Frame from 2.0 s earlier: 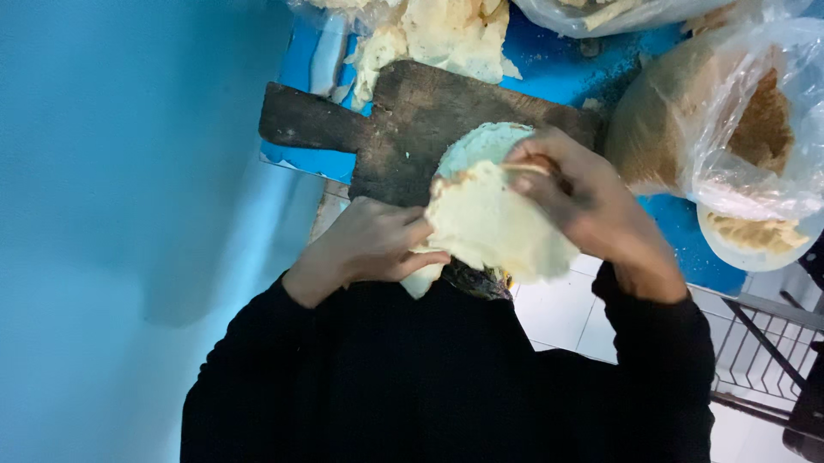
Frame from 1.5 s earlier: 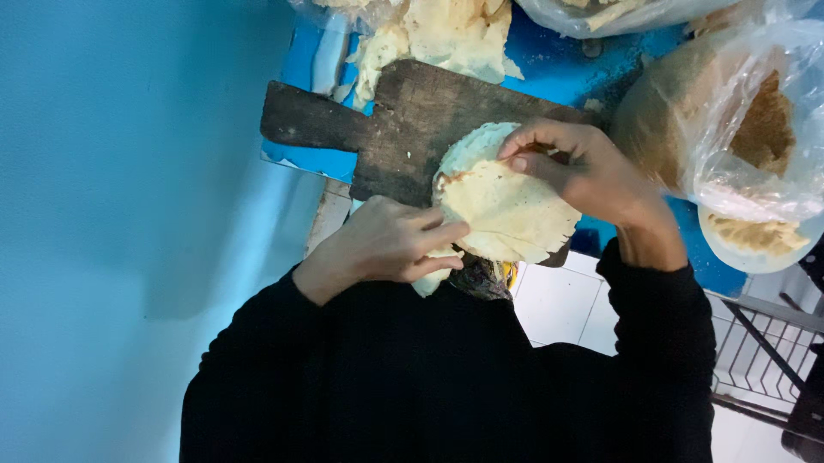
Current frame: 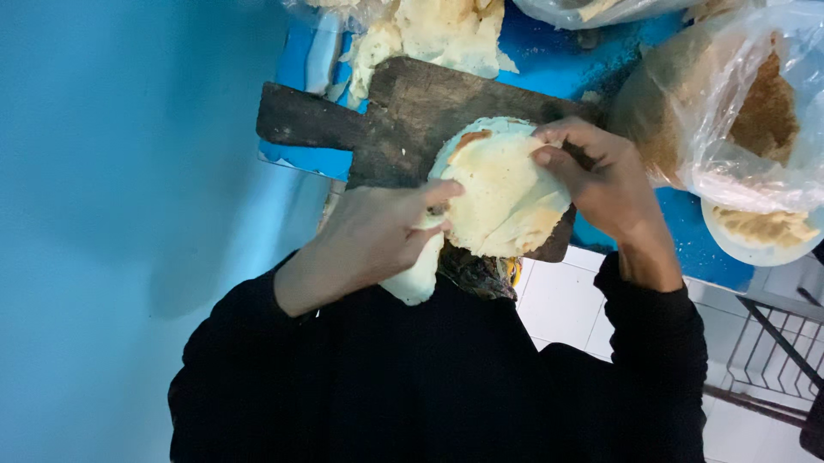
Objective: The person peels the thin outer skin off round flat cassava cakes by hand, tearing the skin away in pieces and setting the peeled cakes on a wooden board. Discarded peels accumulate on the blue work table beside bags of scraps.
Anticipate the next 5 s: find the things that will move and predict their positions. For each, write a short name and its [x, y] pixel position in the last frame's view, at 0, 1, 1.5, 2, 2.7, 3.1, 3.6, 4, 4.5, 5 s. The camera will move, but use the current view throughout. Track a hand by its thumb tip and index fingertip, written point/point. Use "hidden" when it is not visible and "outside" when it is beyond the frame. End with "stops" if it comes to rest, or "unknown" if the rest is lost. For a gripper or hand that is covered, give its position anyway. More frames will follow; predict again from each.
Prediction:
thin round pale sheet with browned edge: [505, 193] [500, 191] [511, 192] [511, 204] [520, 200] [524, 190] [526, 177] stops
small bunch of thin pale sheets: [415, 270] [399, 277] [411, 258] [442, 254] [450, 245] [454, 234] [462, 218] [463, 219] [473, 225] [462, 186]
left hand: [448, 227]/[457, 188] [440, 243]/[450, 185] [481, 246]/[498, 203] [498, 241]/[501, 198] [505, 236]/[507, 186] [515, 223]/[518, 171] [521, 215]/[520, 144] [517, 219]/[518, 147] [519, 210]/[524, 145] [443, 135]/[483, 118]
right hand: [541, 157]/[538, 146] [528, 254]/[527, 237] [535, 249]/[526, 237] [543, 240]/[545, 228] [536, 244]/[531, 221] [573, 235]/[555, 213] [571, 201]/[576, 189] [574, 161]/[592, 159] [579, 168]/[594, 136] [527, 188]/[553, 109]

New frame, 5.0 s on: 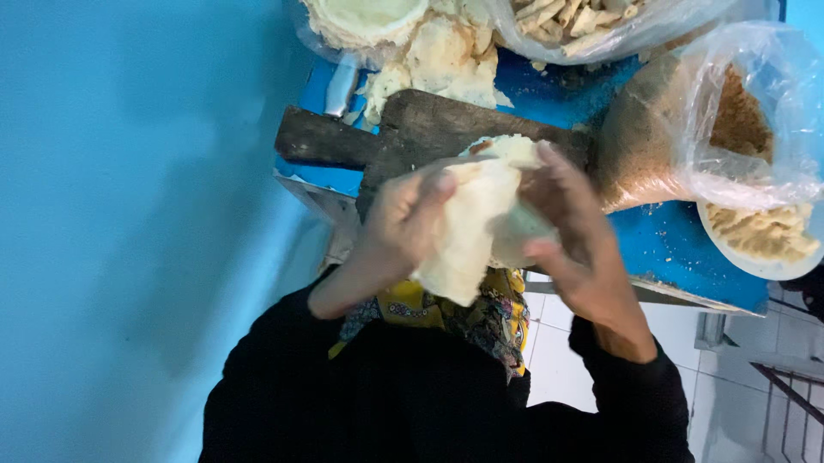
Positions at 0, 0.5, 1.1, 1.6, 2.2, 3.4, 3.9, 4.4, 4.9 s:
small bunch of thin pale sheets: [466, 225] [522, 190] [509, 197] [503, 220] [405, 222] hidden hidden hidden hidden
thin round pale sheet: hidden hidden [549, 205] [551, 241] [567, 173] [523, 197] stops
left hand: [449, 178]/[482, 169] [470, 180]/[493, 191] [486, 193]/[503, 177] [475, 193]/[500, 167] [400, 238]/[403, 200] [466, 231]/[483, 210] [469, 220]/[475, 203] [493, 226]/[487, 206] [490, 255]/[485, 196]
right hand: [524, 229]/[540, 161] [554, 167]/[583, 123] [572, 192]/[582, 187] [549, 197]/[555, 180] [618, 145]/[602, 132] [537, 254]/[548, 232] [538, 260]/[539, 249] [529, 244]/[522, 230] [553, 271]/[530, 251]

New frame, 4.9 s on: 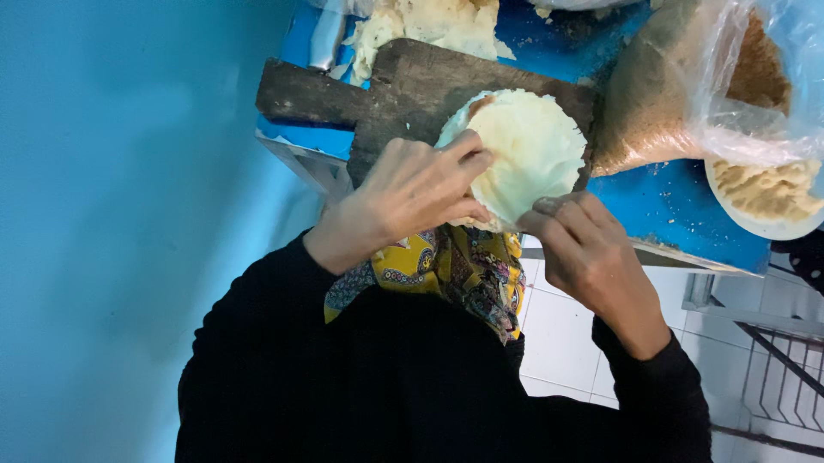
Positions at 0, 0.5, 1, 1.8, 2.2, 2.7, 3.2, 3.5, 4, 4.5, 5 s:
small bunch of thin pale sheets: hidden hidden [372, 197] [375, 191] hidden hidden hidden hidden hidden [484, 256] [518, 240]
left hand: [485, 220]/[479, 158] [474, 200]/[496, 176] [459, 211]/[492, 193] [473, 214]/[492, 192] [481, 209]/[486, 186] [481, 190]/[482, 177] [468, 193]/[478, 180] [467, 210]/[479, 192] [450, 225]/[498, 205] [467, 242]/[468, 186] [463, 236]/[472, 219]
right hand: [549, 236]/[526, 216] [558, 217]/[555, 203] [522, 137]/[526, 118] [543, 99]/[546, 94] [555, 129]/[564, 117] [518, 197]/[525, 188] [557, 216]/[546, 194] [565, 222]/[549, 206] [504, 198]/[504, 136] [498, 243]/[496, 225] [548, 211]/[547, 203]

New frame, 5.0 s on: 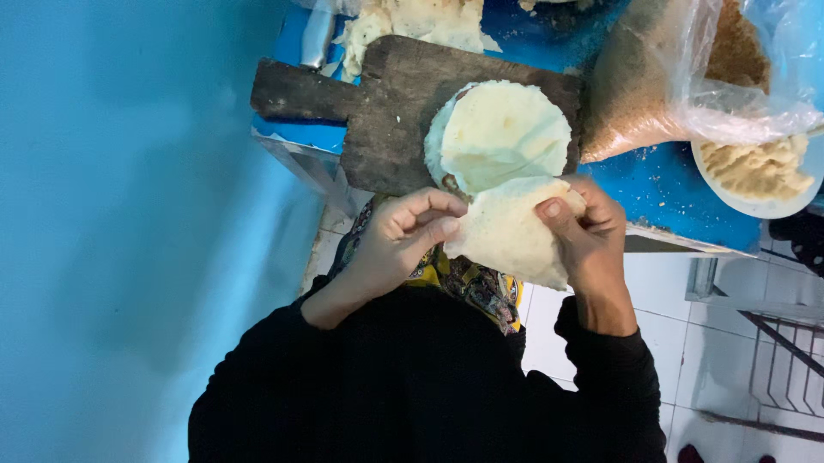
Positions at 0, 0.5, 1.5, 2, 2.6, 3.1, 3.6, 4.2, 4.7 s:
small bunch of thin pale sheets: [512, 231] [474, 252] [452, 254] [446, 260] [442, 270] [422, 245] [429, 272] [404, 270] hidden
thin round pale sheet: hidden hidden hidden [476, 262] [482, 280] [540, 285] [505, 274] [475, 269] [500, 137]
left hand: [457, 229]/[466, 212] [450, 231]/[455, 220] [442, 266]/[453, 255] [440, 265]/[429, 243] [427, 257]/[433, 247] [447, 271]/[453, 211] [452, 278]/[453, 265] [435, 271]/[432, 268] [456, 165]/[459, 151]
right hand: [541, 202]/[540, 194] [508, 250]/[506, 260] [465, 285]/[472, 260] [484, 272]/[493, 265] [488, 266]/[486, 263] [556, 286]/[544, 266] [544, 267]/[508, 251] [532, 274]/[528, 257] [559, 168]/[550, 163]

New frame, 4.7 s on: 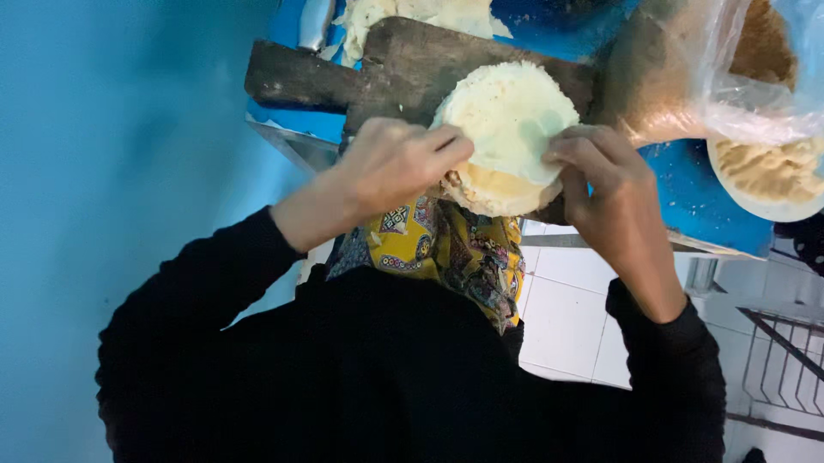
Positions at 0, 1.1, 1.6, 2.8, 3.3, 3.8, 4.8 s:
small bunch of thin pale sheets: hidden [383, 150] [384, 154] [401, 191] [514, 176] [526, 182] [527, 139]
thin round pale sheet: [510, 125] [506, 142] [513, 141] [519, 97] [519, 97] [519, 97] hidden
left hand: [462, 153]/[466, 138] [450, 184]/[476, 170] [446, 186]/[494, 160] [431, 150]/[450, 114] [467, 159]/[482, 132] [473, 154]/[491, 139] [480, 102]/[484, 78]
right hand: [570, 159]/[561, 154] [538, 94]/[541, 88] [560, 85]/[553, 82] [488, 196]/[510, 108] [571, 156]/[570, 148] [580, 159]/[587, 143] [568, 108]/[574, 91]

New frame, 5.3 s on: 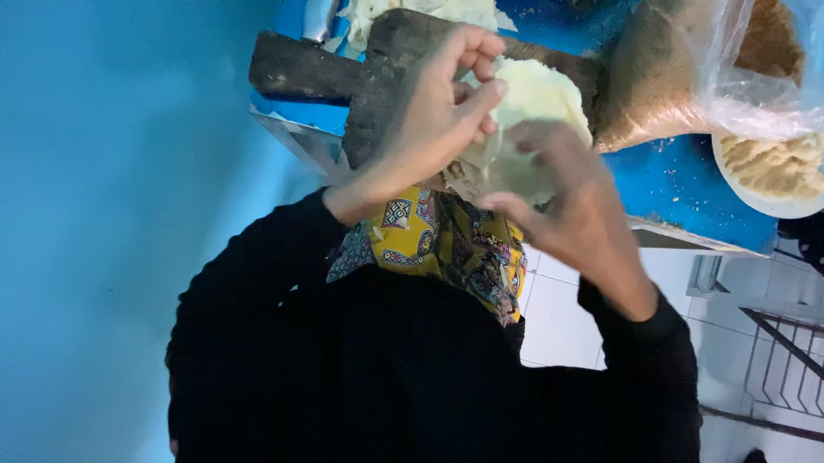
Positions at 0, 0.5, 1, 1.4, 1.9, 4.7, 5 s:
thin round pale sheet: [496, 129] [548, 129] [596, 105] [631, 76] [540, 102] [512, 139] [512, 139]
left hand: [502, 91]/[500, 52] [535, 78]/[542, 37] [511, 78]/[522, 38] [577, 102]/[612, 17] [506, 106]/[515, 114] unknown
right hand: [510, 180]/[534, 136] [567, 132]/[566, 114] [651, 74]/[645, 61] [698, 32]/outside [595, 153]/[575, 140] outside outside

